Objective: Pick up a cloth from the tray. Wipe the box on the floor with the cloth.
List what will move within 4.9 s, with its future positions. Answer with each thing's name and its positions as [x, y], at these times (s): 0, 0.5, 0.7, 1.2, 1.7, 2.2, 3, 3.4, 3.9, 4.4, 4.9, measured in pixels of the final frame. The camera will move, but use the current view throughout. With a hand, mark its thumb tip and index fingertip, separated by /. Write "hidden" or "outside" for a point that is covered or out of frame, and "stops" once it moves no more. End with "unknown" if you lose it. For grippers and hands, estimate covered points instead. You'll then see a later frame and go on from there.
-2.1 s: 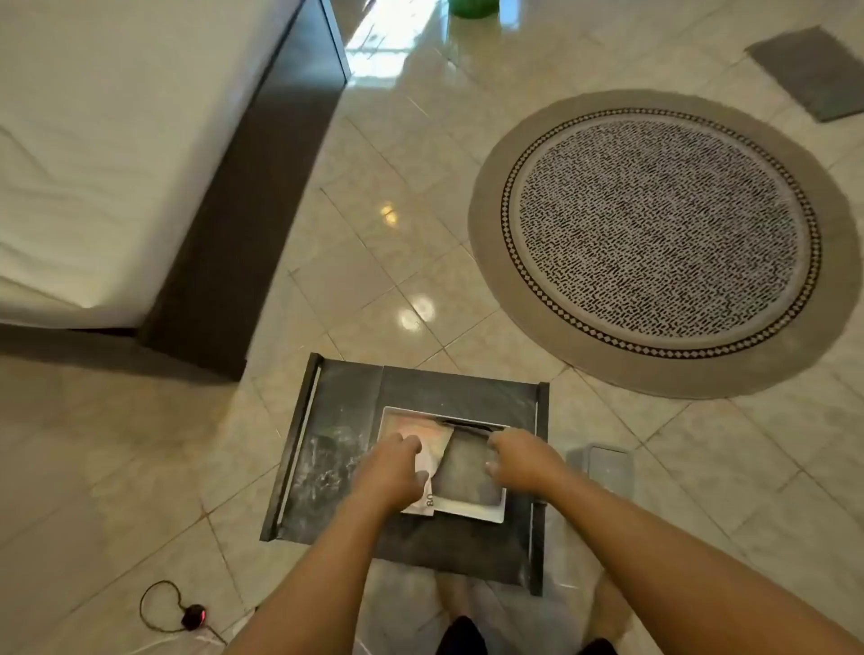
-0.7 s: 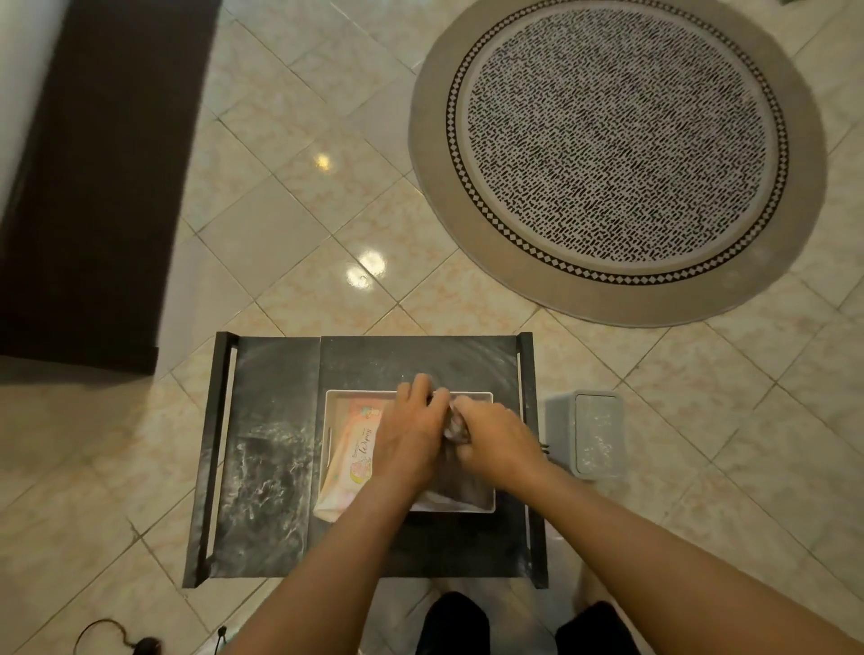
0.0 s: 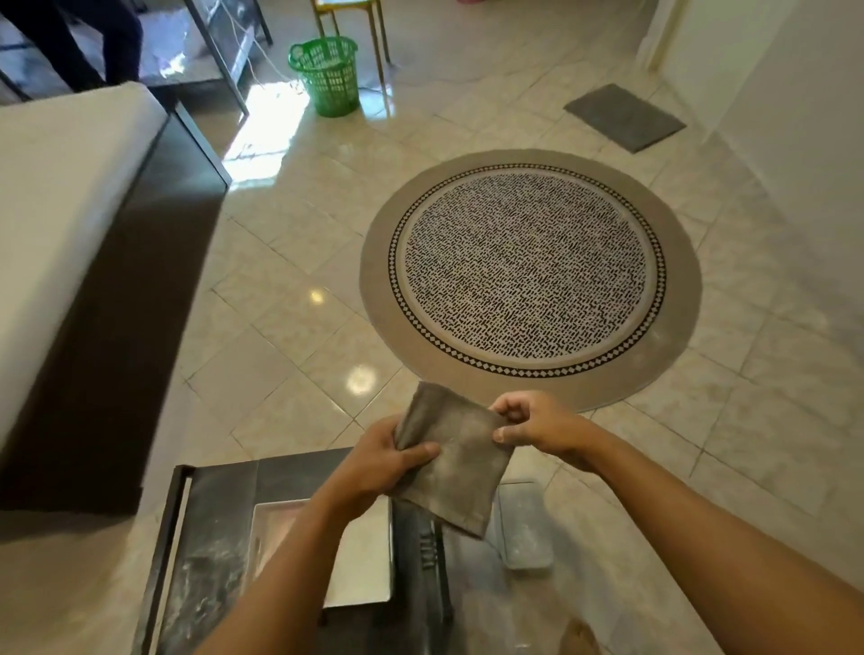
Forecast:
folded grey cloth: [452, 456] [510, 467] [506, 477] [539, 625] [526, 591] [515, 543] [534, 567] [528, 561] [525, 561] [523, 552] [523, 550]
left hand: [441, 444]/[436, 436] [497, 458]/[498, 453] [496, 477]/[495, 474] [518, 629]/[514, 613] [504, 593]/[500, 577] [499, 543]/[490, 529] [539, 567]/[528, 530] [549, 571]/[544, 532] [548, 560]/[542, 525] [552, 549]/[549, 520] [539, 544]/[531, 514]
right hand: [494, 438]/[484, 429] [539, 459]/[531, 447] [536, 470]/[530, 456] [589, 623]/[588, 592] [567, 586]/[565, 561] [552, 526]/[548, 508] [561, 566]/[556, 514] [561, 567]/[547, 514] [560, 561]/[549, 509] stops

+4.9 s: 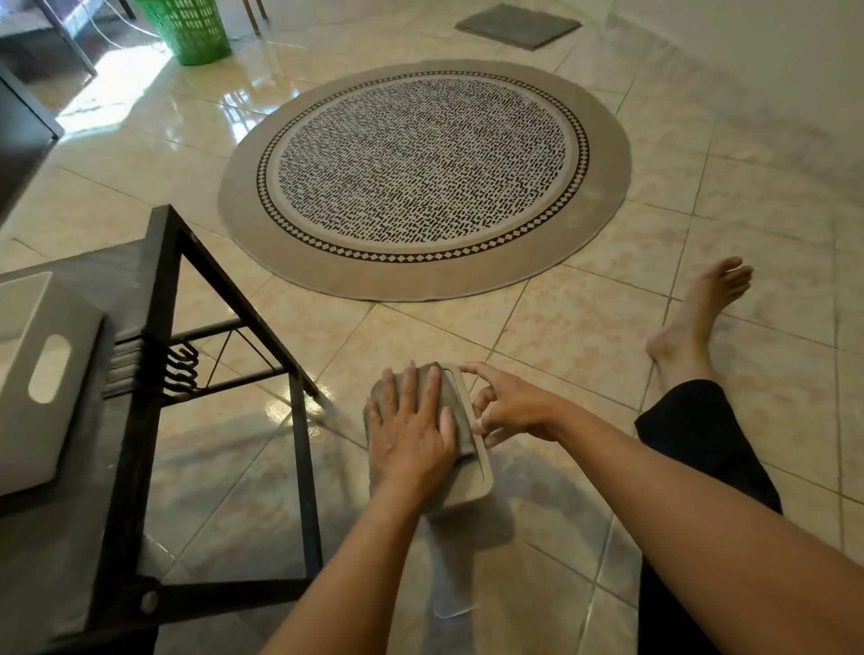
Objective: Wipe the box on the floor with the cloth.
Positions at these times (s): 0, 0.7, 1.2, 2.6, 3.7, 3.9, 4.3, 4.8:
folded grey cloth: [421, 421] [411, 426] [424, 472] [407, 417] [414, 431] [415, 430] [409, 449] [395, 444]
left hand: [446, 406]/[427, 361] [431, 412]/[411, 367] [456, 470]/[436, 415] [435, 401]/[414, 359] [475, 433]/[448, 373] [447, 433]/[405, 376] [460, 441]/[443, 389] [446, 452]/[448, 401]
right hand: [479, 428]/[458, 365] [479, 431]/[460, 369] [479, 439]/[456, 375] [477, 438]/[456, 370] [485, 440]/[463, 375] [479, 439]/[463, 375] [481, 443]/[500, 378] [480, 387]/[445, 362]

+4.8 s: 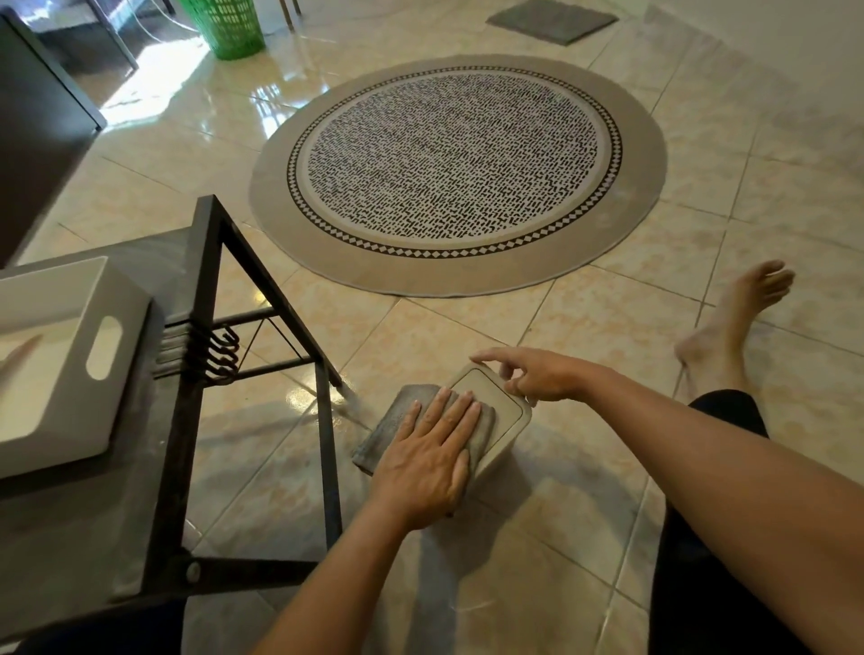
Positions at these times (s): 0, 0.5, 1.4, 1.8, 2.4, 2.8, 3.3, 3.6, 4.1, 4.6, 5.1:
folded grey cloth: [420, 436] [437, 440] [442, 433] [397, 448] [456, 439] [421, 435] [442, 451] [428, 449] [430, 427] [429, 447] [429, 423]
small grey lidded box: [470, 432] [472, 437] [454, 441] [452, 440] [450, 442] [445, 436] [440, 441] [440, 439] [438, 436] stops
left hand: [470, 448]/[474, 397] [492, 431]/[487, 381] [490, 416]/[477, 369] [425, 441]/[408, 394] [509, 432]/[506, 383] [465, 415]/[449, 369] [496, 446]/[492, 397] [483, 443]/[479, 394] [473, 410]/[464, 365] [478, 434]/[464, 387] [472, 402]/[461, 358]
right hand: [505, 385]/[471, 359] [516, 409]/[496, 377] [509, 422]/[489, 383] [511, 425]/[492, 381] [513, 430]/[489, 386] [508, 430]/[491, 376] [512, 431]/[486, 381] [506, 433]/[486, 378] [502, 436]/[487, 373] [499, 422]/[479, 379] [498, 420]/[482, 374]

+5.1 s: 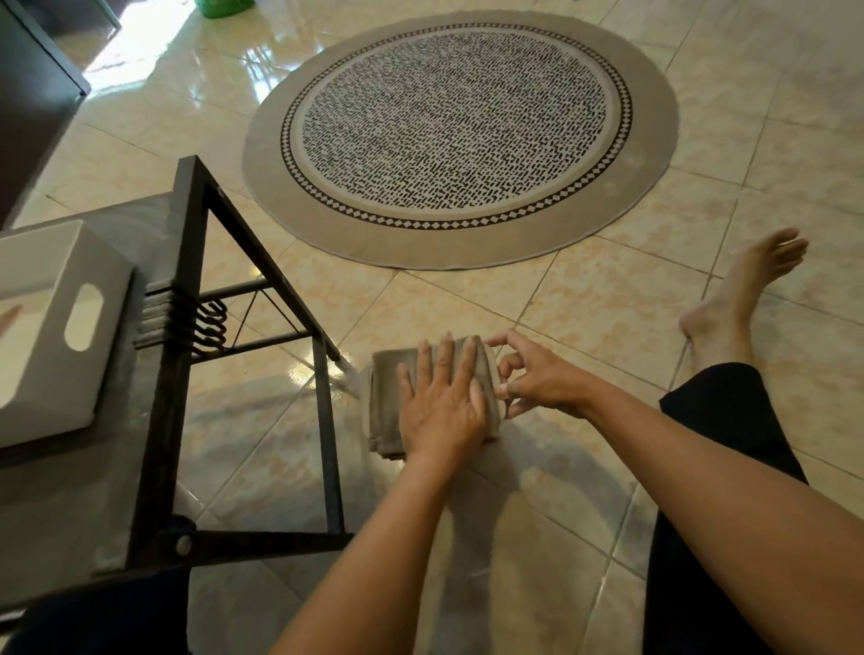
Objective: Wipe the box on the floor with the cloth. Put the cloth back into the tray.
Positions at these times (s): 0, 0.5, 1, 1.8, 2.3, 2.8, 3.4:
folded grey cloth: [428, 397] [432, 382] [424, 394] [416, 384] [426, 402] [461, 359] [422, 305]
small grey lidded box: [433, 405] [453, 391] [456, 397] [448, 410] [452, 401] [477, 407] [477, 407]
left hand: [471, 376]/[460, 332] [475, 378]/[457, 332] [448, 391]/[439, 347] [453, 369]/[430, 326] [467, 405]/[440, 358] [431, 364]/[417, 381] [396, 269]/[400, 256]
right hand: [498, 394]/[482, 348] [497, 408]/[513, 361] [490, 365]/[472, 336] [487, 396]/[471, 346] [490, 400]/[473, 352] [515, 381]/[499, 333] [433, 274]/[446, 259]

